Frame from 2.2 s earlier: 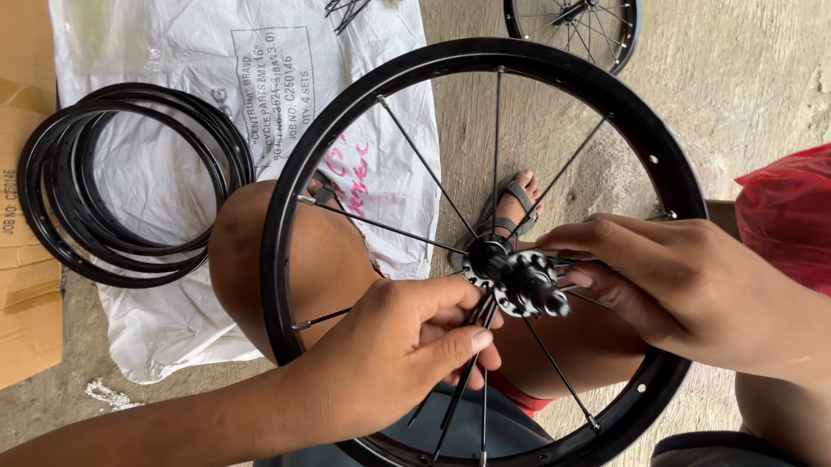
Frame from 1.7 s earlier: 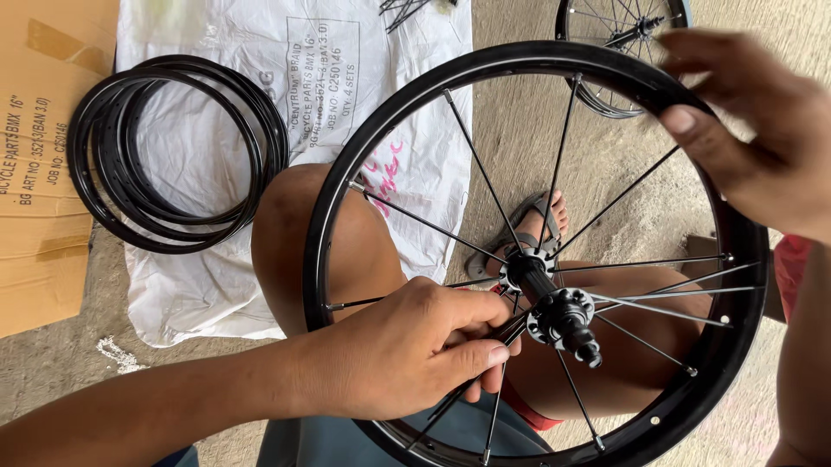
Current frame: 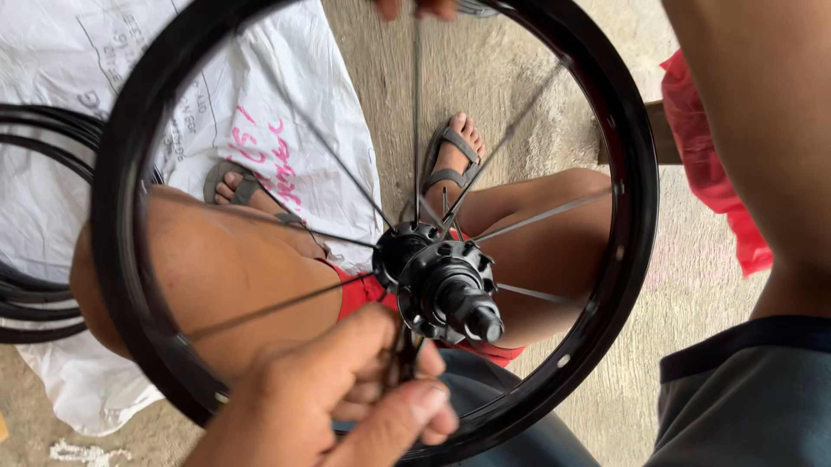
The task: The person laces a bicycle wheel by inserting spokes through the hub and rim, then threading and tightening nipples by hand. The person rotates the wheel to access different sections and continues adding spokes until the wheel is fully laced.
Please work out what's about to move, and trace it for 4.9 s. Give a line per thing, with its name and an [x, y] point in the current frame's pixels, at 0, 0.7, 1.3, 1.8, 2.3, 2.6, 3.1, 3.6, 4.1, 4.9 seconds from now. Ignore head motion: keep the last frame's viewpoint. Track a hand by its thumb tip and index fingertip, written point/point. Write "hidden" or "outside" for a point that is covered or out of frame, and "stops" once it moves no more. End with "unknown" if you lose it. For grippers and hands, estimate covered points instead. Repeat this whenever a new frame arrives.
partly laced black bicycle wheel: [390, 233] [439, 236] [402, 236] [369, 222] [355, 259] [373, 265] [385, 234] [400, 238] [402, 242] [397, 235]
left hand: [430, 380]/[429, 372] [504, 321]/[512, 320] [328, 331]/[365, 280] [112, 135]/[100, 112] [132, 422]/[134, 382] [182, 458]/[176, 429] [173, 418]/[148, 386] [213, 350]/[129, 277] [402, 391]/[400, 284] [407, 403]/[386, 316]

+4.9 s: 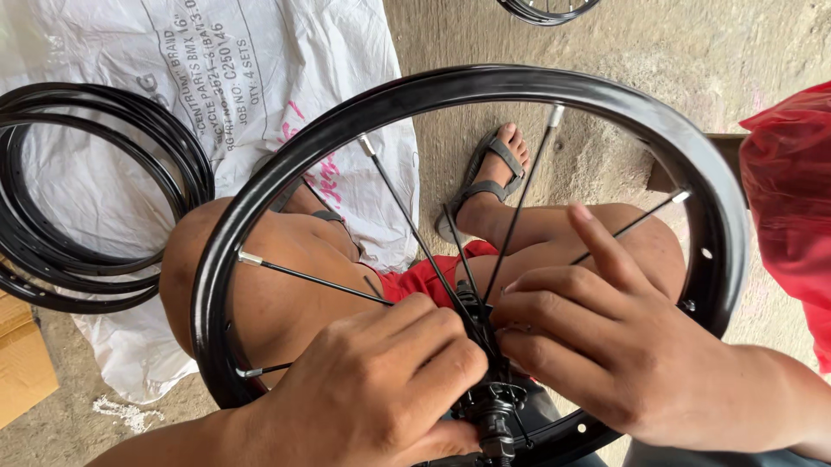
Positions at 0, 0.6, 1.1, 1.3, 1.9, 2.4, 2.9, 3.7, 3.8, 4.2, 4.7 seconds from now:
left hand: [466, 445]/[461, 374] [449, 449]/[444, 395] [444, 443]/[457, 375] [446, 448]/[469, 352] [417, 377]/[431, 330] [424, 335]/[433, 294] [423, 342]/[432, 300] [427, 322]/[436, 285] [425, 320]/[435, 283] [428, 323]/[441, 279] [435, 316]/[440, 281]
right hand: [541, 370]/[513, 335] [564, 423]/[525, 380] [556, 359]/[521, 322] [536, 307]/[506, 283] [522, 272]/[499, 217] [535, 256]/[505, 190] [495, 293]/[474, 227] [505, 266]/[476, 192] [506, 265]/[478, 192] [503, 262]/[472, 188] [509, 271]/[483, 190]

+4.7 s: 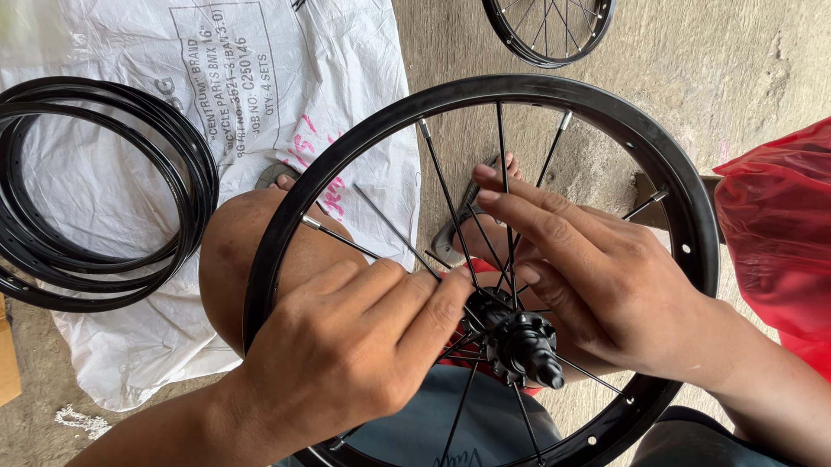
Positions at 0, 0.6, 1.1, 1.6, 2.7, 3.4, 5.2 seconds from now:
partly laced black bicycle wheel: [484, 296] [485, 299] [485, 295] [487, 300] [483, 297] [483, 302] [355, 320]
left hand: [449, 306]/[457, 274] [445, 366]/[442, 337] [465, 356]/[496, 334] [503, 352]/[498, 335] [492, 320]/[483, 326] [507, 303]/[491, 307] [372, 341]/[373, 333]
right hand: [515, 270]/[496, 196] [552, 300]/[545, 249] [556, 300]/[545, 260] [542, 317]/[527, 253] [572, 388]/[562, 357] [584, 252]/[566, 241] unknown

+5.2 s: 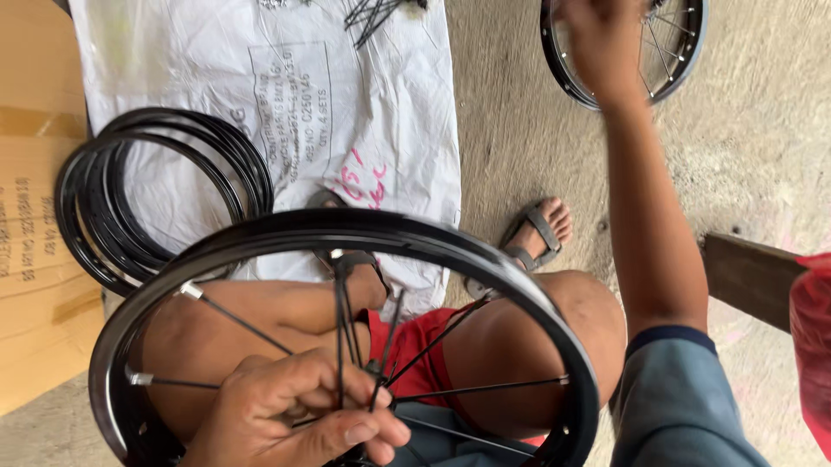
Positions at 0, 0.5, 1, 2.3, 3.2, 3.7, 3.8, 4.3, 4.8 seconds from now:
partly laced black bicycle wheel: [348, 396] [285, 375] hidden [355, 411] [370, 448] [369, 437] stops
left hand: [359, 421]/[363, 409] [278, 389]/[276, 379] unknown

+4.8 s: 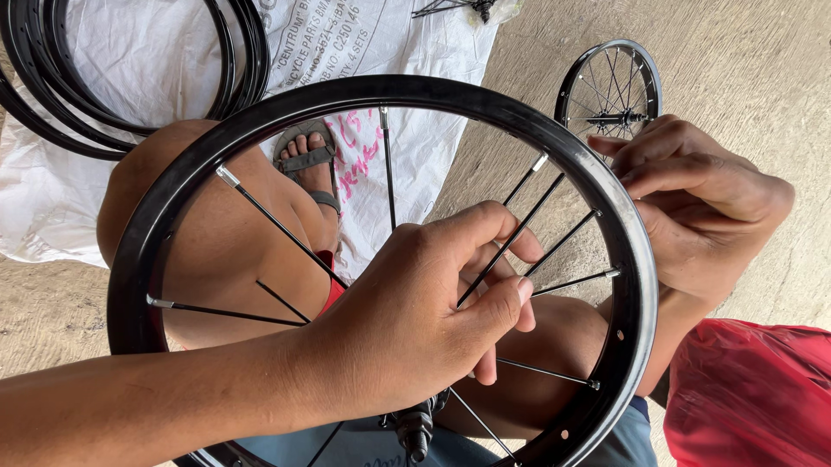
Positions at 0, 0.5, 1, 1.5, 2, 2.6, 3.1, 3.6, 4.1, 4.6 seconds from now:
partly laced black bicycle wheel: [384, 314] [383, 315] [384, 314] [382, 316] [384, 316] [384, 313] [393, 313] [383, 292] [335, 268] [339, 273]
left hand: [527, 290]/[529, 281] [528, 291]/[528, 281] [532, 293]/[532, 276] [532, 294]/[533, 278] [534, 295]/[534, 278] [533, 296]/[535, 280] [524, 295]/[525, 273] [462, 297]/[464, 268] [406, 278]/[407, 243] [418, 272]/[423, 235]
right hand: [609, 194]/[621, 176] [621, 204]/[624, 180] [619, 205]/[614, 175] [611, 208]/[618, 183] [629, 203]/[632, 182] [621, 202]/[641, 184] [613, 149]/[613, 142] [429, 193]/[416, 178] [409, 206]/[397, 185] [436, 165]/[436, 159]

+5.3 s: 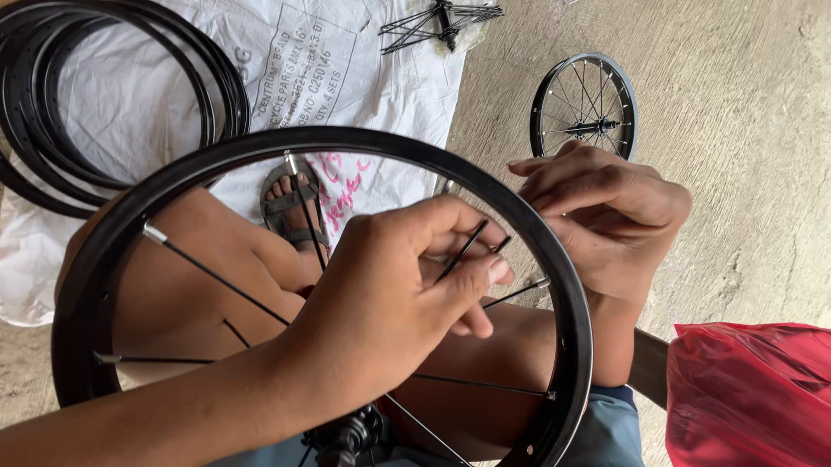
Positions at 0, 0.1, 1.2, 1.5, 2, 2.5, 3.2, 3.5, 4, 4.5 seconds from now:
partly laced black bicycle wheel: [325, 357] [323, 359] [353, 379] [353, 383] [350, 365] [342, 372] [340, 371] [337, 368] [337, 370] [336, 362]
left hand: [503, 270]/[505, 251] [501, 266]/[501, 252] [507, 245]/[506, 253] [512, 250]/[508, 262] [523, 256]/[503, 265] [473, 302]/[467, 292] [468, 292]/[460, 301] [448, 323]/[446, 319] [486, 289]/[485, 294] [480, 283]/[475, 294]
right hand: [533, 217]/[543, 200] [532, 216]/[543, 201] [525, 234]/[523, 221] [525, 233]/[524, 221] [530, 221]/[535, 210] [541, 233]/[534, 206] [528, 236]/[527, 203] [520, 230]/[525, 204] [527, 234]/[530, 206] [525, 227]/[530, 202]

